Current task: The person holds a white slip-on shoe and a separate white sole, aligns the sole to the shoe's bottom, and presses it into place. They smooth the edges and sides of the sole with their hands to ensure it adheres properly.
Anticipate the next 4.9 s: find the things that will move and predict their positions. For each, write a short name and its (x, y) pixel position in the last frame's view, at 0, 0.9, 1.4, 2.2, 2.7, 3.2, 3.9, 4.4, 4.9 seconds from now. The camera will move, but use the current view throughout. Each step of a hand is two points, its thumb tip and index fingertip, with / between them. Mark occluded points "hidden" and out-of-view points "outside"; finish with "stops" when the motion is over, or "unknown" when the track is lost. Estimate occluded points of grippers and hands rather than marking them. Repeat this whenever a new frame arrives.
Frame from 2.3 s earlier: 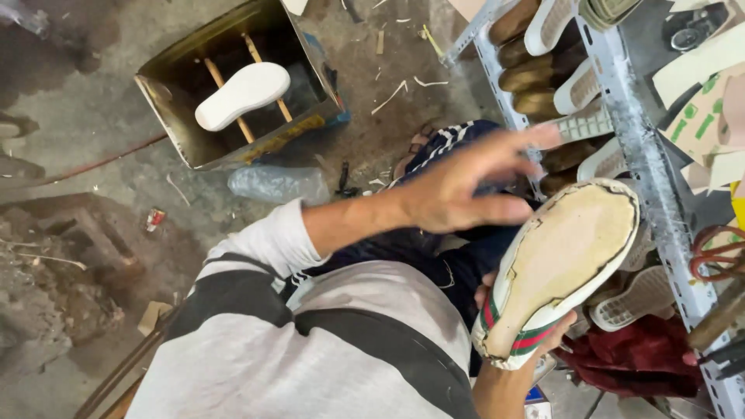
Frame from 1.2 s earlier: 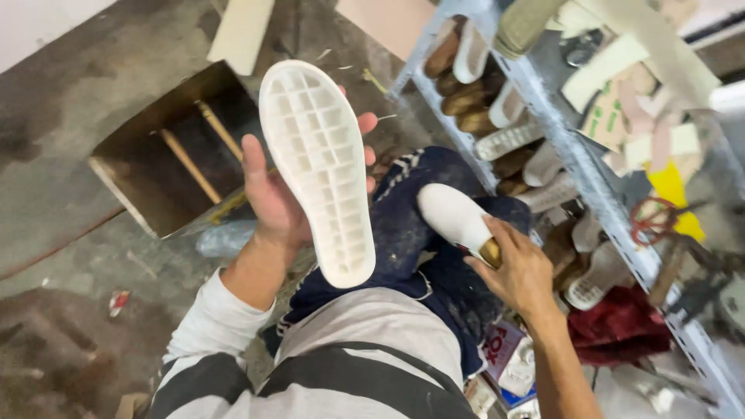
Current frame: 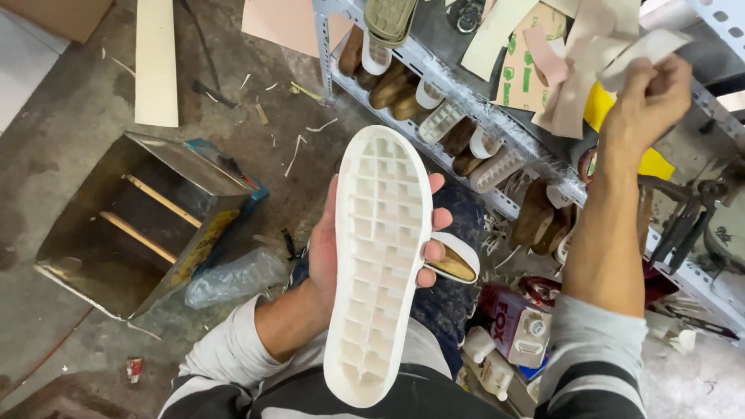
white rubber sole: (378, 262) (409, 326) (395, 327) (357, 312) (334, 288) (340, 296) (374, 308) (396, 325) (392, 332)
beige leather strip: (641, 54) (473, 382) (428, 395) (432, 288) (460, 337) (449, 339) (497, 318) (485, 299) (436, 285)
left hand: (336, 177)/(441, 181) (363, 297)/(444, 289) (366, 314)/(440, 321) (310, 287)/(423, 262) (289, 263)/(383, 227) (302, 264)/(397, 242) (337, 275)/(413, 262) (372, 289)/(433, 311) (388, 294)/(438, 291)
right hand: (647, 63)/(644, 69) (495, 363)/(470, 325) (426, 382)/(407, 325) (441, 306)/(457, 263) (467, 351)/(468, 362) (469, 333)/(464, 350) (498, 316)/(486, 302) (484, 295)/(490, 279) (434, 280)/(446, 280)

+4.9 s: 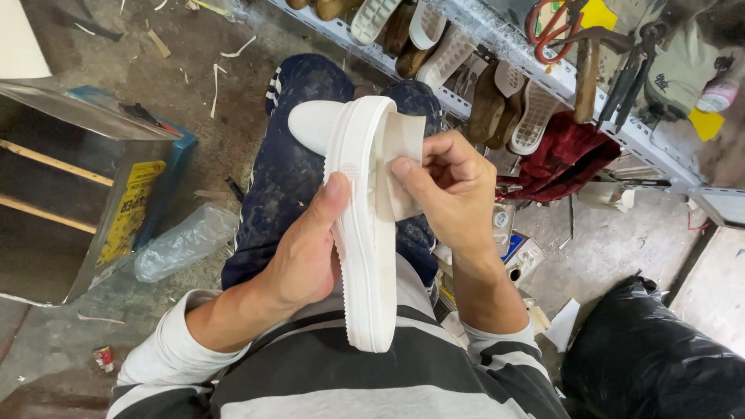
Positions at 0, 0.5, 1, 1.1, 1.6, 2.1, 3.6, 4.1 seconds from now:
white rubber sole: (363, 223) (364, 229) (365, 230) (352, 215) (337, 186) (322, 177) (314, 146) (339, 196)
beige leather strip: (402, 166) (400, 177) (400, 178) (392, 156) (369, 160) (356, 163) (351, 128) (370, 184)
left hand: (346, 165)/(405, 158) (343, 181)/(400, 171) (345, 194)/(394, 169) (329, 191)/(389, 166) (322, 180)/(345, 121) (301, 180)/(340, 129) (263, 104)/(312, 85) (310, 160)/(318, 98)
right hand: (399, 160)/(412, 158) (400, 146)/(412, 142) (402, 139)/(400, 105) (403, 172)/(397, 107) (373, 175)/(387, 132) (358, 204)/(377, 145) (410, 37)/(424, 16) (358, 137)/(368, 95)

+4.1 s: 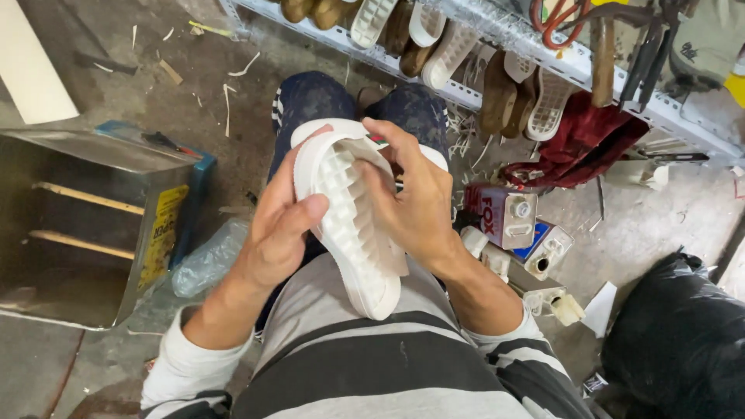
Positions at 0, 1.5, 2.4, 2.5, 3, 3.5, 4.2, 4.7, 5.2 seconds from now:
white rubber sole: (349, 221) (361, 255) (362, 254) (360, 253) (359, 252) (353, 246) stops
beige leather strip: (378, 207) (385, 224) (386, 242) (384, 243) (388, 227) (385, 222) (386, 229) (387, 228) (384, 222)
left hand: (316, 194)/(320, 129) (355, 174)/(348, 164) (364, 189)/(352, 170) (359, 187)/(348, 167) (361, 177)/(345, 168) stops
right hand: (362, 160)/(368, 121) (371, 201)/(383, 164) (373, 206)/(381, 193) (375, 211)/(385, 195) (385, 241)/(396, 214) (386, 265)/(397, 259) (404, 271)/(409, 272) (404, 273)/(413, 273) (392, 273)/(408, 259)

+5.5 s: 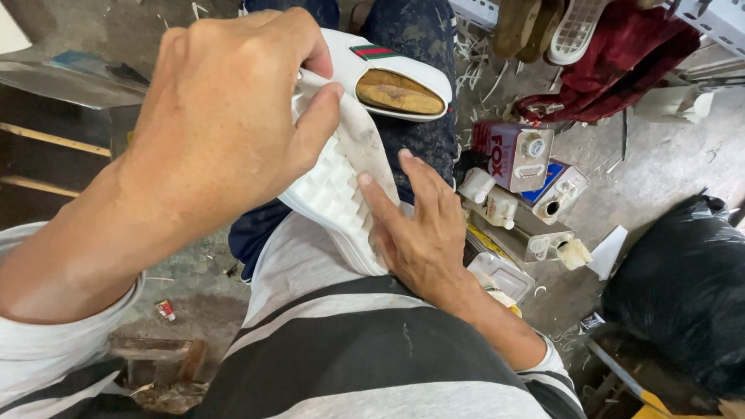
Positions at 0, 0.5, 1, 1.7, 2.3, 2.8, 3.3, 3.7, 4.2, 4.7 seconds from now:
white rubber sole: (331, 184) (332, 185) (332, 184) (329, 177) (334, 136) (265, 149) (244, 155) (268, 279) (294, 242) (240, 204)
beige leather strip: (367, 154) (365, 156) (358, 167) (353, 141) (372, 129) (309, 135) (306, 142) (332, 263) (348, 225) (298, 170)
pink leather strip: hidden hidden hidden hidden hidden hidden outside (384, 129) (331, 47) (410, 78)
left hand: (330, 88)/(306, 75) (331, 89)/(309, 77) (325, 93)/(301, 80) (327, 81)/(309, 69) (251, 17)/(316, 2) (163, 32)/(258, 19) (92, 41)/(222, 4) (147, 223)/(325, 100) (202, 158)/(328, 52) (40, 108)/outside
right hand: (389, 204)/(365, 180) (377, 196)/(380, 162) (372, 198)/(369, 190) (356, 139)/(356, 125) (361, 102)/(363, 85) outside outside (374, 100)/(358, 114) (338, 85)/(332, 16) (415, 79)/(418, 37)

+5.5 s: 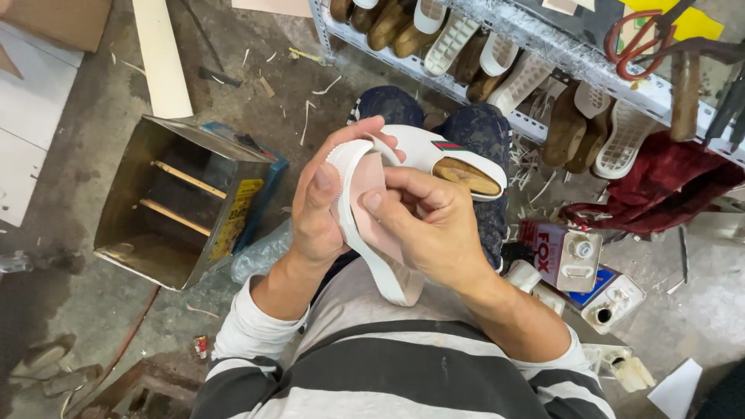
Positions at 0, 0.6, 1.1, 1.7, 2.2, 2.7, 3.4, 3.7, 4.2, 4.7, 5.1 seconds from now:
white rubber sole: (359, 227) (369, 231) (368, 214) (364, 217) (368, 225) (363, 224) (362, 223) (356, 219) (353, 222) (360, 225) (397, 251)
beige leather strip: (388, 151) (395, 146) (377, 136) (387, 155) (394, 147) (394, 166) (394, 156) (385, 180) (385, 196) (391, 201) (430, 259)
pink leather strip: (372, 207) (366, 184) (389, 174) (369, 196) (375, 188) (374, 192) (371, 189) (362, 198) (365, 215) (356, 217) (393, 238)
left hand: (326, 171)/(378, 125) (329, 137)/(397, 122) (311, 141)/(374, 114) (333, 170)/(375, 125) (337, 136)/(394, 121) (337, 136)/(387, 121) (342, 137)/(392, 124) (329, 132)/(381, 120) (324, 134)/(376, 122) (318, 138)/(375, 129) (398, 137)/(464, 158)
right hand: (368, 197)/(362, 182) (368, 193)/(359, 176) (394, 192)/(386, 177) (369, 211)/(354, 181) (376, 191)/(366, 180) (368, 211)/(363, 189) (368, 195)/(364, 195) (382, 244)/(371, 195) (397, 270)/(386, 234) (399, 312)/(390, 257) (431, 174)/(420, 141)

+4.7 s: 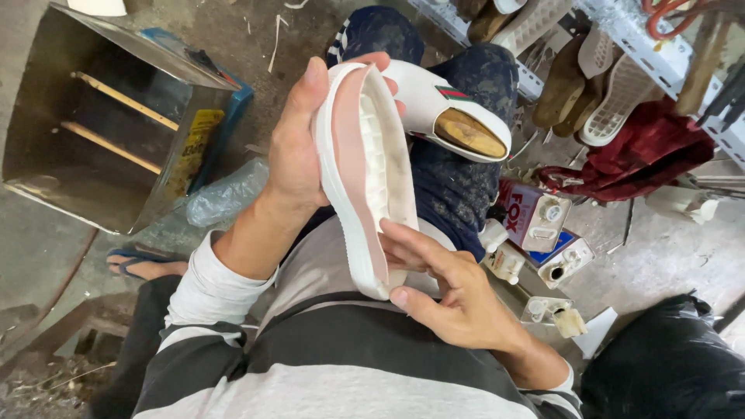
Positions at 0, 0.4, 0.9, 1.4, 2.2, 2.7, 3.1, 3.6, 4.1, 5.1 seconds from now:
white rubber sole: (359, 184) (409, 224) (422, 216) (393, 145) (326, 128) (322, 133) (321, 131) (322, 133) (329, 135) (323, 136)
beige leather strip: (398, 157) (448, 236) (450, 240) (424, 166) (350, 141) (344, 145) stops
pink leather strip: (355, 175) (406, 207) (430, 172) (400, 65) (321, 71) (309, 81) (323, 65) (323, 68) (323, 76) (327, 64)
left hand: (314, 63)/(386, 60) (426, 76)/(503, 114) (460, 217)/(428, 123) (388, 86)/(382, 64) (326, 66)/(323, 66) (323, 69)/(321, 71) (319, 70)/(322, 78) (318, 71)/(324, 75) (330, 78)/(319, 83) (323, 77)/(322, 69)
right hand: (398, 287)/(390, 224) (466, 132)/(463, 86) (482, 101)/(462, 114) (427, 37)/(419, 44) (332, 55)/(334, 47) (357, 43)/(313, 36) (354, 33)/(346, 55) (345, 50)/(337, 54) (340, 56)/(335, 50) (334, 57)/(335, 51)

